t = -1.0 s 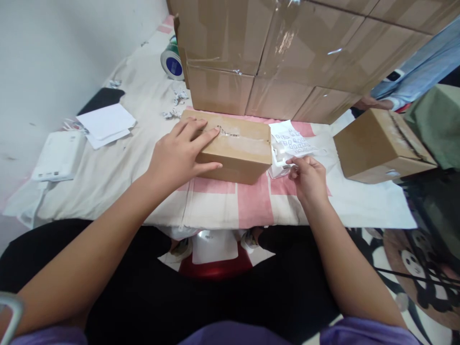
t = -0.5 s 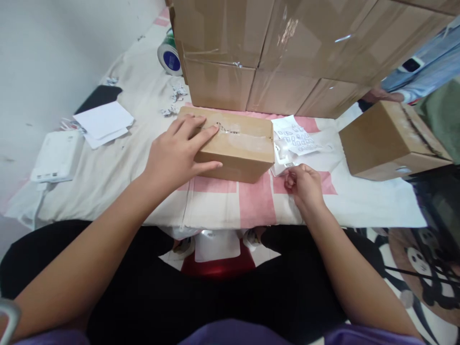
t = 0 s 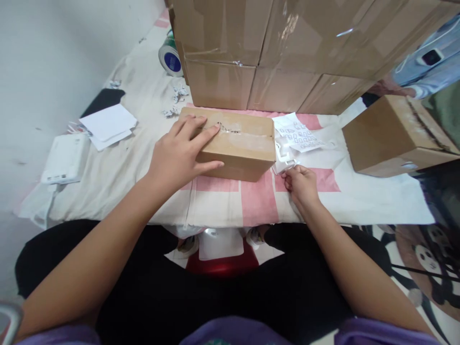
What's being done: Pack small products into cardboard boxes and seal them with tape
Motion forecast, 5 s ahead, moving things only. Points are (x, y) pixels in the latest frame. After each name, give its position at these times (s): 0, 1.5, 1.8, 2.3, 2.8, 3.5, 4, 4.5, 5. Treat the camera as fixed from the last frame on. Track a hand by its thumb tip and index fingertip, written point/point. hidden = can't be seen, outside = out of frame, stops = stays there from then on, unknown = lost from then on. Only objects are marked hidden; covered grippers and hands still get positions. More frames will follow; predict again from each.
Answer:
small taped cardboard box: (233, 144) (233, 144) (233, 144) (228, 142) (223, 142) stops
left hand: (220, 161)/(218, 129) (240, 201)/(240, 197) (223, 192)/(224, 196) (188, 147)/(187, 159) (172, 102)/(167, 122) (194, 134)/(188, 123) (179, 121)/(182, 124) (185, 118)/(184, 123) (162, 90)/(157, 99)
right hand: (285, 172)/(299, 179) (245, 211)/(250, 212) (260, 189)/(266, 165) (254, 158)/(248, 137) (249, 159)/(248, 143) (250, 161)/(247, 145) (250, 162)/(245, 149) (251, 162)/(246, 148) (249, 166)/(243, 152)

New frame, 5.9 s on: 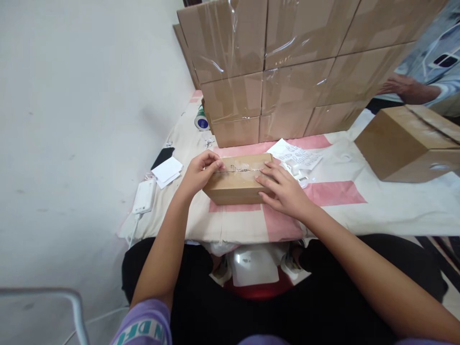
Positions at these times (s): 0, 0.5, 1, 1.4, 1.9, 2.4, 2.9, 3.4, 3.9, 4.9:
left hand: (223, 162)/(219, 165) (226, 173)/(224, 166) (224, 174)/(222, 164) (223, 171)/(223, 164) (224, 166)/(226, 162) (216, 160)/(218, 165) (247, 201)/(254, 171) (241, 192)/(247, 163) stops
right hand: (261, 192)/(255, 182) (261, 192)/(255, 181) (261, 191)/(255, 181) (261, 192)/(254, 181) (260, 195)/(254, 185) (259, 199)/(252, 187) (321, 157)/(312, 166) (319, 168)/(315, 170) (316, 180)/(311, 176) (313, 168)/(310, 162)

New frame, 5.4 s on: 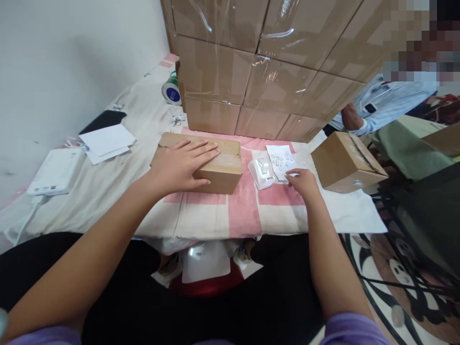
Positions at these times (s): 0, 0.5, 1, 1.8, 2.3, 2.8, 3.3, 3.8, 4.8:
small white sticker label: hidden hidden hidden hidden hidden (277, 168) (243, 174) (238, 173) (234, 176)
right hand: (287, 178)/(285, 175) (282, 170)/(280, 169) (279, 168)/(277, 167) (283, 173)/(284, 168) (286, 165)/(286, 165) (279, 162)/(284, 163) (246, 174)/(244, 176) (240, 174)/(237, 174) (237, 178)/(234, 176)

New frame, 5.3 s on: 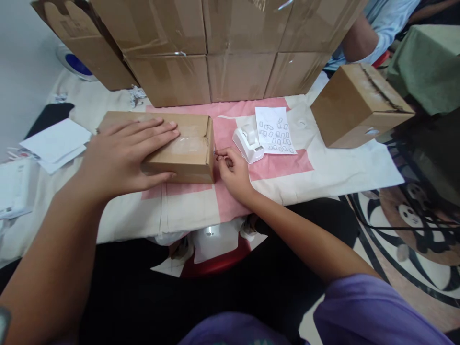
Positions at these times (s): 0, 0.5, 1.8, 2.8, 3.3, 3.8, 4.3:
left hand: (172, 168)/(178, 132) (173, 169)/(178, 133) (174, 170)/(177, 132) (173, 176)/(175, 136) (170, 174)/(166, 148) (163, 173)/(139, 135) (159, 174)/(141, 142)
right hand: (220, 157)/(215, 158) (220, 146)/(221, 149) (215, 154)/(213, 140) (201, 191)/(216, 123) (202, 193)/(216, 124) (201, 191)/(217, 124) (200, 193)/(213, 124)

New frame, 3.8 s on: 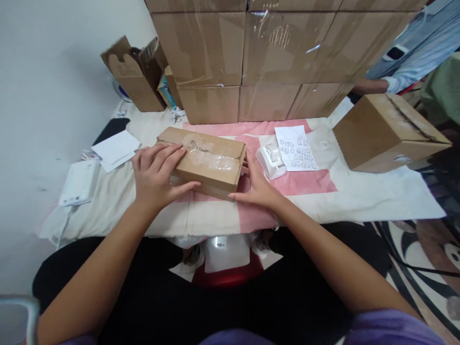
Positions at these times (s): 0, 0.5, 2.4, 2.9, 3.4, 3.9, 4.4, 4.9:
small taped cardboard box: (203, 162) (203, 164) hidden (457, 197) (405, 180) (399, 177) (392, 171) (389, 159)
left hand: (197, 181)/(186, 149) (195, 181)/(186, 154) (217, 193)/(221, 181) stops

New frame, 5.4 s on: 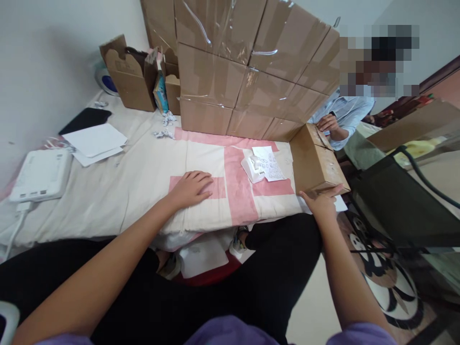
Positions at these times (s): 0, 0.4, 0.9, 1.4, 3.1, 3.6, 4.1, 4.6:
small taped cardboard box: (319, 169) (315, 159) (312, 149) (311, 145) (301, 145) (301, 145) (301, 145) hidden
left hand: (210, 192)/(213, 183) (210, 192)/(213, 182) (211, 192)/(213, 183) (210, 192)/(212, 182) (208, 187)/(206, 189) (211, 195)/(205, 196) (217, 202)/(209, 200) (88, 55)/(93, 54)
right hand: (297, 194)/(342, 187) (298, 186)/(336, 174) (298, 173)/(332, 157) (298, 168)/(330, 153) (300, 168)/(302, 157) unknown

